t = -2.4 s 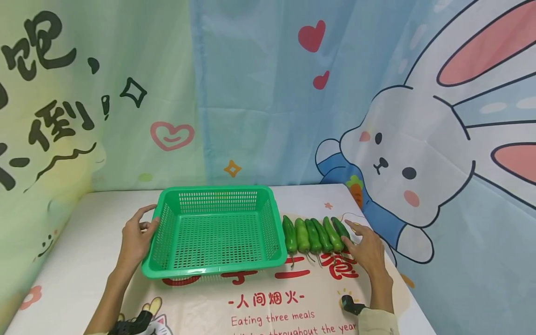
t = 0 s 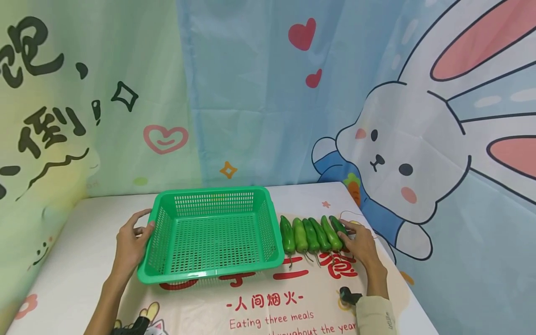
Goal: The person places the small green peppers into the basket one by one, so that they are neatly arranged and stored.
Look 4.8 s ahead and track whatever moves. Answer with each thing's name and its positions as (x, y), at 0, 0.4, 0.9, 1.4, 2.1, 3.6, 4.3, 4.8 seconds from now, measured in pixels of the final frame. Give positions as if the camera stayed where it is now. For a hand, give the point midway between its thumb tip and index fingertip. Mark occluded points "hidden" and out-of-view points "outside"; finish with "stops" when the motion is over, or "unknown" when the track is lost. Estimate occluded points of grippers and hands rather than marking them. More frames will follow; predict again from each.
dark green pepper: (338, 228) (339, 228) (339, 228) (339, 228) (343, 225) (326, 216) (309, 212) (295, 211)
right hand: (344, 225) (342, 225) (341, 225) (342, 225) (346, 223) (329, 213) (311, 211) (299, 210)

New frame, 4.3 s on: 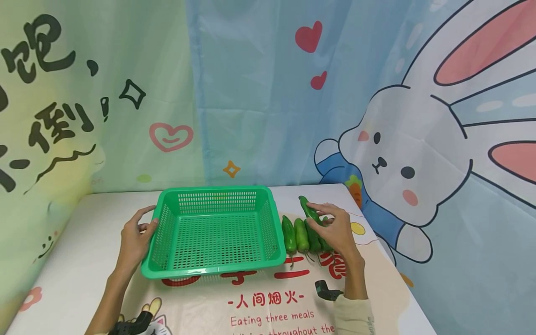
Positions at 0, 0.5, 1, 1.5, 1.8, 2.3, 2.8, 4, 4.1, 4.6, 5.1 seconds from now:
dark green pepper: (311, 212) (297, 211) (284, 209) (271, 210) (262, 211) (243, 215) (230, 218) (204, 223) (203, 224) (195, 226) (189, 228)
right hand: (313, 211) (301, 210) (288, 208) (274, 209) (264, 211) (247, 214) (233, 217) (208, 224) (207, 224) (199, 226) (192, 226)

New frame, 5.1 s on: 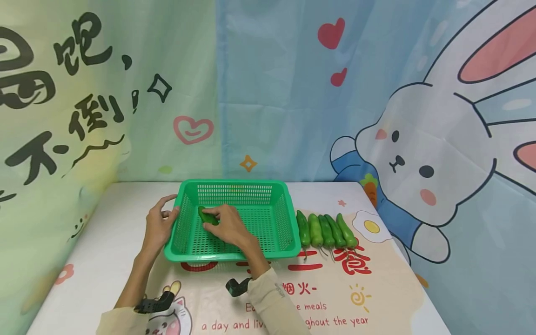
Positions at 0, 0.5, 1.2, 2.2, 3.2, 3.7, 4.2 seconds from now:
dark green pepper: (208, 218) (204, 219) (198, 221) (197, 228) stops
right hand: (211, 216) (207, 217) (200, 215) (221, 209) (301, 196) (339, 204) (352, 216)

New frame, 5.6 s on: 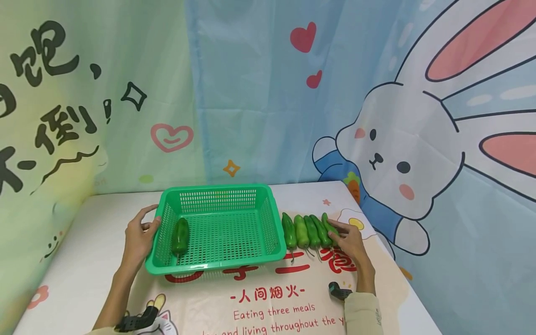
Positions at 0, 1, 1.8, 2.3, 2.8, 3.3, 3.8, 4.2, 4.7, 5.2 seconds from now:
light green pepper: (330, 229) (331, 228) (332, 228) (333, 226) (330, 222) (317, 215) (305, 210) (296, 205) (281, 203) (266, 204)
right hand: (333, 225) (335, 225) (336, 226) (337, 225) (333, 220) (321, 214) (311, 208) (302, 204) (287, 202) (272, 204)

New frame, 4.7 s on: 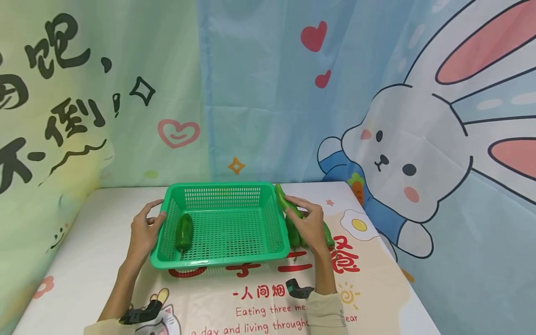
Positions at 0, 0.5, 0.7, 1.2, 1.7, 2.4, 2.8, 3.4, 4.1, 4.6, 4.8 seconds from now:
light green pepper: (286, 202) (271, 202) (264, 203) (252, 205) (236, 209) (215, 217) (213, 221) (203, 225) (202, 230) stops
right hand: (292, 201) (276, 202) (271, 202) (259, 205) (244, 208) (222, 215) (218, 215) (211, 216) (214, 217) (223, 214) (231, 209)

